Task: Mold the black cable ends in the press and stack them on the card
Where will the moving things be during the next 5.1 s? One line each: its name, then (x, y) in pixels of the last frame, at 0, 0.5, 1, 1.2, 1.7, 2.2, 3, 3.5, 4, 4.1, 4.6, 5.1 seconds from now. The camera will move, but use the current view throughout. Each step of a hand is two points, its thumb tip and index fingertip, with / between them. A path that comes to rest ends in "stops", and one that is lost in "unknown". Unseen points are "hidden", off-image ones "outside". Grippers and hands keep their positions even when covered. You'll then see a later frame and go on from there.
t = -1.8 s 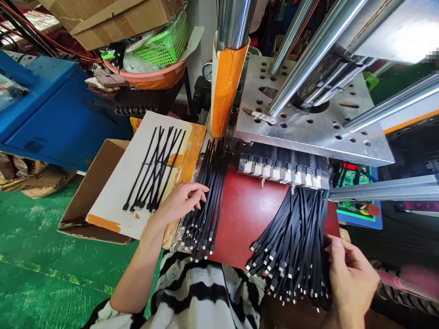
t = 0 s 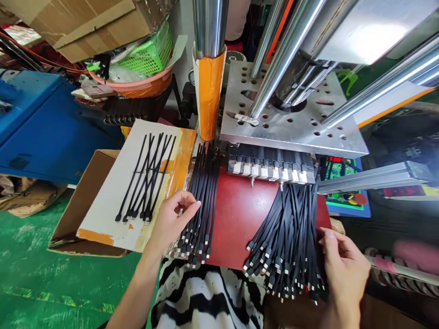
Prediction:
bunch of black cables joined by a molding runner: (272, 158) (272, 158) (272, 158) (272, 158) (272, 158) (269, 192) (264, 269) (254, 253) (198, 230) (167, 197) (147, 174) (147, 174)
left hand: (200, 204)/(192, 209) (191, 198)/(190, 220) (194, 198)/(187, 221) (192, 199)/(187, 224) (191, 203)/(190, 223) (199, 204)/(202, 208) outside outside (173, 297)/(178, 306) (149, 265)/(165, 253) (137, 254)/(144, 235) (218, 271)/(224, 246)
right hand: (326, 231)/(320, 231) (325, 230)/(318, 230) (326, 229)/(317, 229) (325, 229)/(316, 228) (316, 202)/(306, 193) unknown

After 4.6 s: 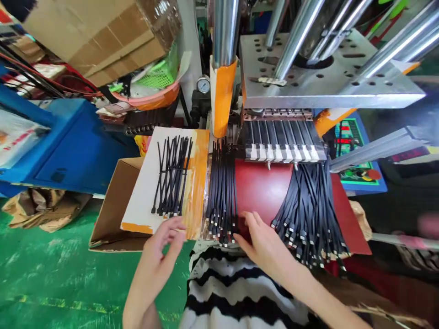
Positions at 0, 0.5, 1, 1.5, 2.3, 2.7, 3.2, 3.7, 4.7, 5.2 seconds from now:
pair of flat black cables: hidden (246, 222) (277, 203) (287, 206) (282, 219) (257, 192) (258, 134) (257, 134) (251, 137) (250, 133)
left hand: (183, 231)/(182, 221) (255, 238)/(253, 223) (292, 219)/(283, 224) (292, 233)/(286, 240) (307, 199)/(305, 203) (269, 152)/(269, 157) (252, 141)/(256, 128) (257, 162)/(263, 148) (249, 130)/(250, 128) (233, 185)/(223, 193)
right hand: (240, 228)/(240, 219) (266, 250)/(268, 258) (289, 227)/(293, 239) (293, 203)/(282, 215) (280, 216)/(272, 225) (255, 224)/(269, 237) (255, 130)/(270, 138) (256, 128)/(265, 131) (274, 128)/(265, 121) (307, 197)/(305, 208)

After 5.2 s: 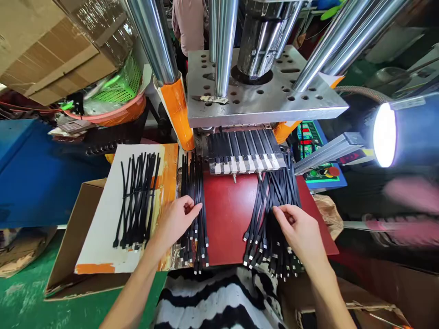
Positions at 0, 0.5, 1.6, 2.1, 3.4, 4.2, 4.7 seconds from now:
pair of flat black cables: hidden (225, 215) (243, 245) (244, 232) (233, 146) stops
left hand: (201, 203)/(192, 213) (233, 225)/(230, 245) (261, 214)/(255, 216) (267, 205)/(252, 217) (242, 178)/(241, 158) (227, 162)/(227, 164) (214, 210)/(206, 218)
right hand: (274, 207)/(275, 216) (229, 255)/(244, 272) (252, 236)/(242, 238) (235, 229)/(237, 243) (244, 140)/(239, 141) (260, 159)/(254, 155) (270, 214)/(273, 220)

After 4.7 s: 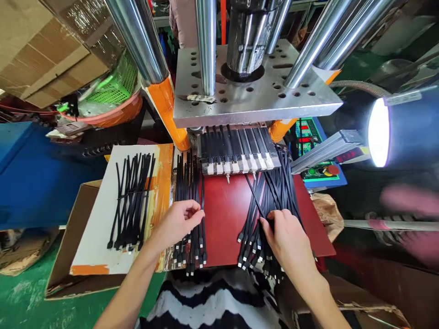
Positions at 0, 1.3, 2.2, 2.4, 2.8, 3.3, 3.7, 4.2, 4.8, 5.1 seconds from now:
pair of flat black cables: hidden (240, 239) (234, 148) (242, 143) (241, 141) (249, 146) (247, 144) (241, 145) stops
pair of flat black cables: hidden hidden hidden hidden hidden hidden hidden hidden (231, 214) (251, 224)
left hand: (206, 212)/(198, 219) (247, 222)/(244, 235) (241, 142)/(237, 149) (234, 130)/(234, 133) (243, 173)/(246, 158) (251, 162)/(246, 143) (244, 141)/(244, 140) (192, 209)/(192, 217) (245, 241)/(239, 263) (253, 258)/(247, 273)
right hand: (264, 215)/(268, 221) (237, 240)/(236, 257) (248, 207)/(264, 222) (252, 148)/(266, 160) (241, 135)/(251, 144) (258, 146)/(245, 142) (255, 131)/(245, 126) (283, 212)/(287, 222) (236, 261)/(247, 279) (246, 242)/(258, 261)

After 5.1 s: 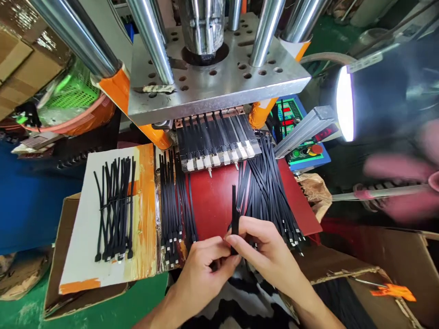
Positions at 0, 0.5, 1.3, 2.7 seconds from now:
pair of flat black cables: (235, 218) (234, 241) (228, 195) (244, 136)
left hand: (238, 251)/(234, 266) (242, 220)/(244, 231) (237, 152)/(232, 161) (241, 148)/(243, 146)
right hand: (228, 237)/(242, 254) (232, 239)/(231, 256) (224, 236)/(237, 250) (237, 129)/(248, 132)

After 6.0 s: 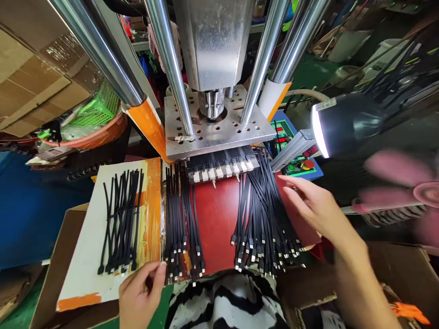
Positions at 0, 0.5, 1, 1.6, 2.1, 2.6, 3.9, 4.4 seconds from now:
left hand: (162, 266)/(163, 273) (157, 253)/(159, 257) (158, 252)/(163, 256) (196, 286)/(191, 267) (190, 263)/(190, 253) (183, 257)/(187, 252) (184, 262)/(180, 243) (180, 259)/(179, 246)
right hand: (287, 189)/(278, 180) (261, 166)/(244, 155) (281, 176)/(277, 170) (282, 177)/(280, 172) stops

